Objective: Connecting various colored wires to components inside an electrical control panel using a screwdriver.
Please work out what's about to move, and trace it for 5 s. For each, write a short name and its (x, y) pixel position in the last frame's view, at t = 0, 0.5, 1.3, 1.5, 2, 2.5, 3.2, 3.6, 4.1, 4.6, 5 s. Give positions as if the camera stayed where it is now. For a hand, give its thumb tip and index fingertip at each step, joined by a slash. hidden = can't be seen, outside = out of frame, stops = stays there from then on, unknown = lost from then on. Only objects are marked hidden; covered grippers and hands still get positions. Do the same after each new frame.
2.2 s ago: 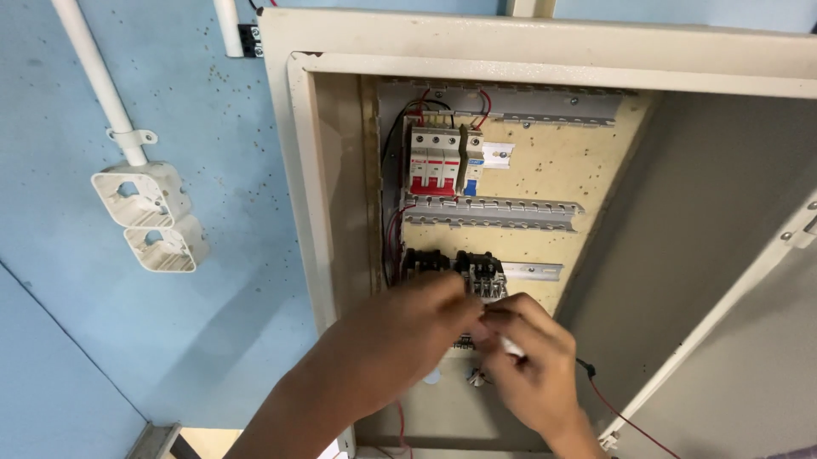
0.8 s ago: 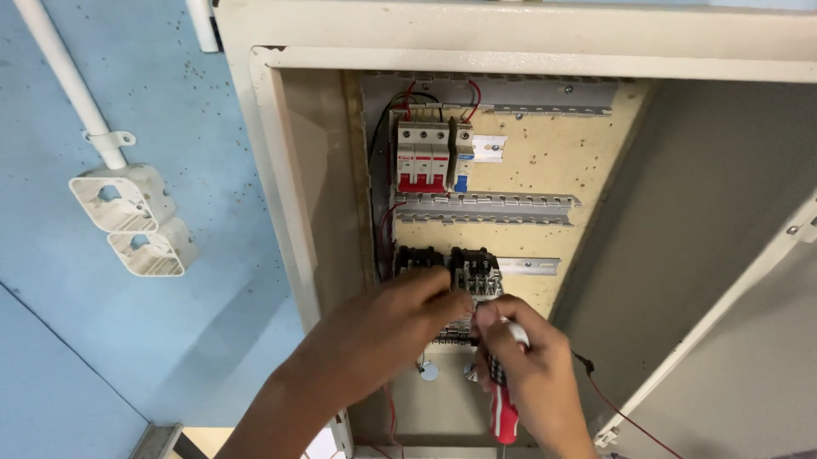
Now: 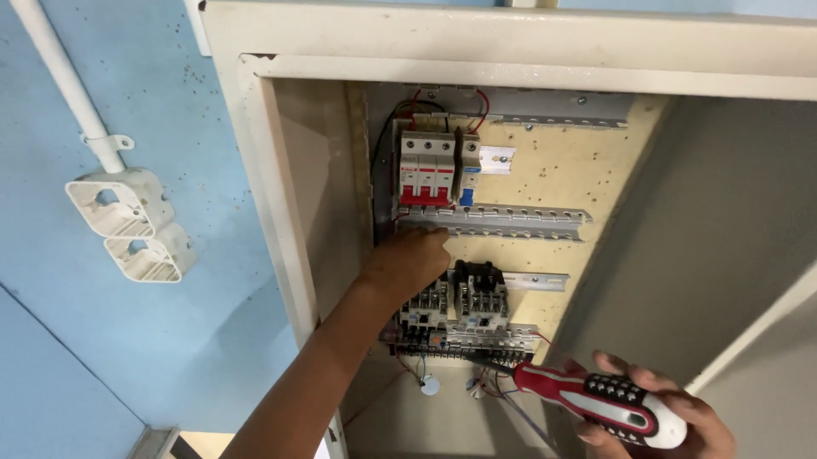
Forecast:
red and white screwdriver: (551, 385) (550, 381) (459, 330) (457, 330) (458, 334) (447, 334) (449, 336) (430, 335) (436, 329) (438, 321) (431, 324)
left hand: (414, 259)/(426, 259) (419, 262)/(432, 255) (423, 263)/(427, 273) (430, 268)/(434, 275) (428, 268)/(429, 281) (434, 267)/(434, 280) (431, 270)/(433, 285) (434, 270)/(440, 279) (432, 270)/(441, 277) (439, 270)/(445, 277) (430, 279)/(442, 285)
right hand: (581, 448)/(657, 390) (587, 450)/(652, 385) (452, 386)/(493, 392) (447, 380)/(490, 390) (447, 384)/(478, 374) (436, 394)/(447, 390) (428, 391)/(452, 380) (407, 417)/(421, 406) (420, 419)/(437, 396) (407, 400)/(438, 384) (402, 392)/(430, 399)

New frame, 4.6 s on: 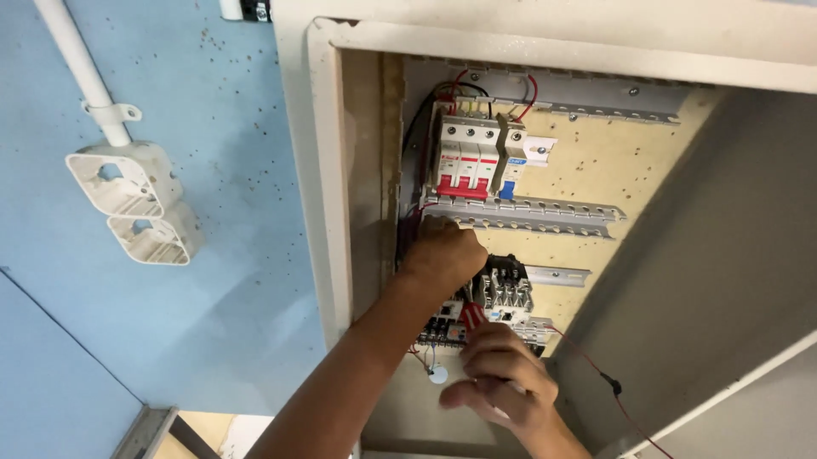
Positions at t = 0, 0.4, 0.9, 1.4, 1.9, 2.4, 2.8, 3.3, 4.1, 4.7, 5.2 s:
red and white screwdriver: (474, 317) (464, 319) (466, 347) (483, 333) (469, 335) (461, 328) (474, 322) (471, 321) (469, 327) stops
left hand: (460, 260)/(464, 267) (450, 269)/(460, 274) (453, 266)/(462, 271) (479, 253)/(480, 264) (478, 248)/(479, 261) (476, 246)/(478, 259) (478, 245)/(476, 255) (476, 243)/(475, 250) (472, 247)/(471, 252) stops
right hand: (442, 399)/(473, 382) (434, 389)/(463, 397) (458, 397)/(463, 372) (461, 368)/(493, 325) (448, 362)/(478, 340) (443, 366)/(475, 330) (484, 368)/(486, 331) (469, 370)/(477, 334) (456, 362)/(473, 335) (468, 344)/(480, 332) (480, 365)/(480, 328)

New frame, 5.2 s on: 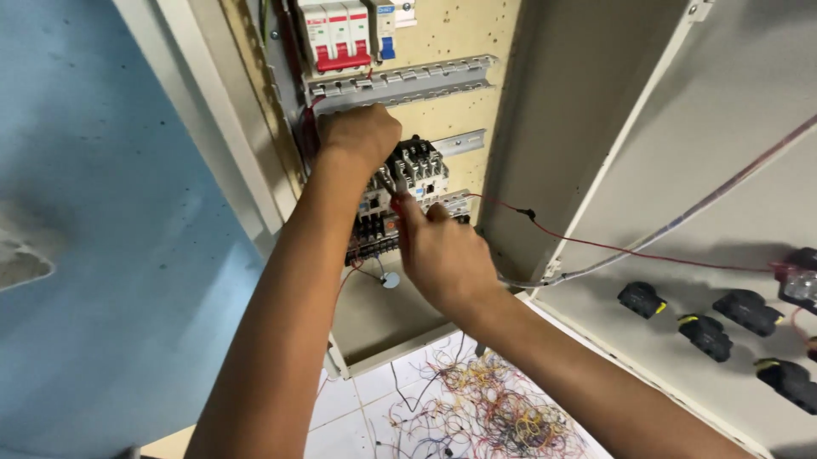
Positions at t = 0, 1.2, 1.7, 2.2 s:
red and white screwdriver: (400, 203) (416, 212) (404, 202) (400, 215)
left hand: (376, 134)/(377, 150) (370, 146)/(369, 159) (362, 147)/(363, 158) (362, 156)/(363, 170)
right hand: (416, 230)/(405, 202) (417, 237)/(410, 209) (408, 215)/(398, 215) (409, 201)/(396, 223)

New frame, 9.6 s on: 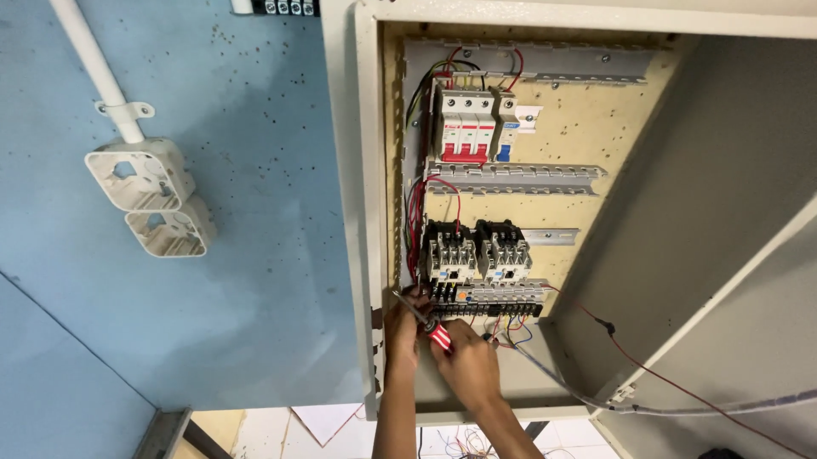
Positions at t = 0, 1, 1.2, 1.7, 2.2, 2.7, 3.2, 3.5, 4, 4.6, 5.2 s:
red and white screwdriver: (438, 335) (434, 331) (435, 337) (441, 345) (437, 346) (443, 333) (437, 296) (449, 286) (440, 286) (451, 368) (462, 376)
red wire: (412, 261) (418, 260) (419, 261) (417, 259) (419, 259) (414, 259) (417, 256) (416, 259) (415, 254) (420, 266) (424, 289)
left hand: (413, 296)/(422, 288) (412, 295)/(425, 304) (427, 292)/(427, 285) (432, 306)/(430, 294) (426, 298)/(427, 289) (422, 297)/(413, 278) (432, 309)/(415, 301) (425, 303)/(427, 293) (423, 288)/(424, 276) (429, 279)/(426, 280) (427, 275)/(422, 275)
right hand: (439, 341)/(448, 343) (436, 338)/(445, 331) (439, 342)/(444, 338) (443, 353)/(451, 345) (442, 353)/(444, 341) (448, 340)/(456, 335) (455, 303)/(451, 295) (460, 295)/(463, 286) (457, 297)/(456, 285) (452, 373)/(450, 331) (460, 385)/(466, 369)

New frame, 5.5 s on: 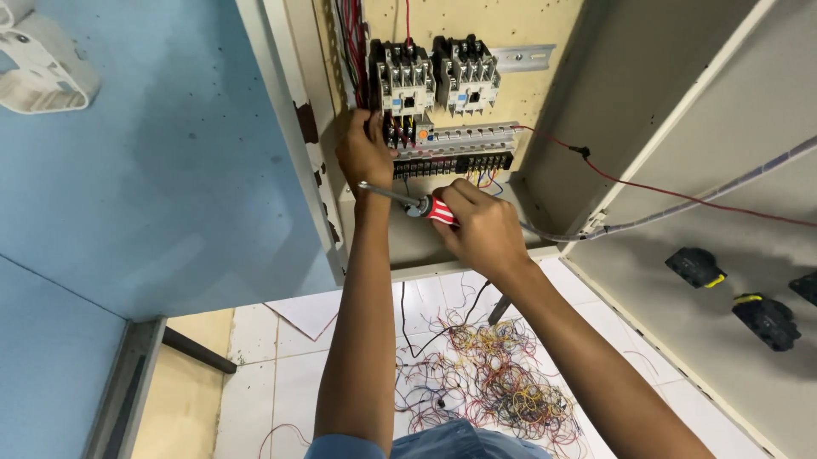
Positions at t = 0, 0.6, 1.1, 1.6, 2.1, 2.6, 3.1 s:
red and white screwdriver: (438, 210) (474, 243) (480, 252) stops
left hand: (377, 115)/(378, 117) (381, 120)/(381, 115) (382, 122)/(379, 117) (381, 125)/(377, 120) (383, 133)/(382, 122) stops
right hand: (434, 221)/(444, 206) (461, 253)/(471, 241) (477, 267)/(482, 251) (478, 272)/(484, 257) (472, 268)/(487, 267) stops

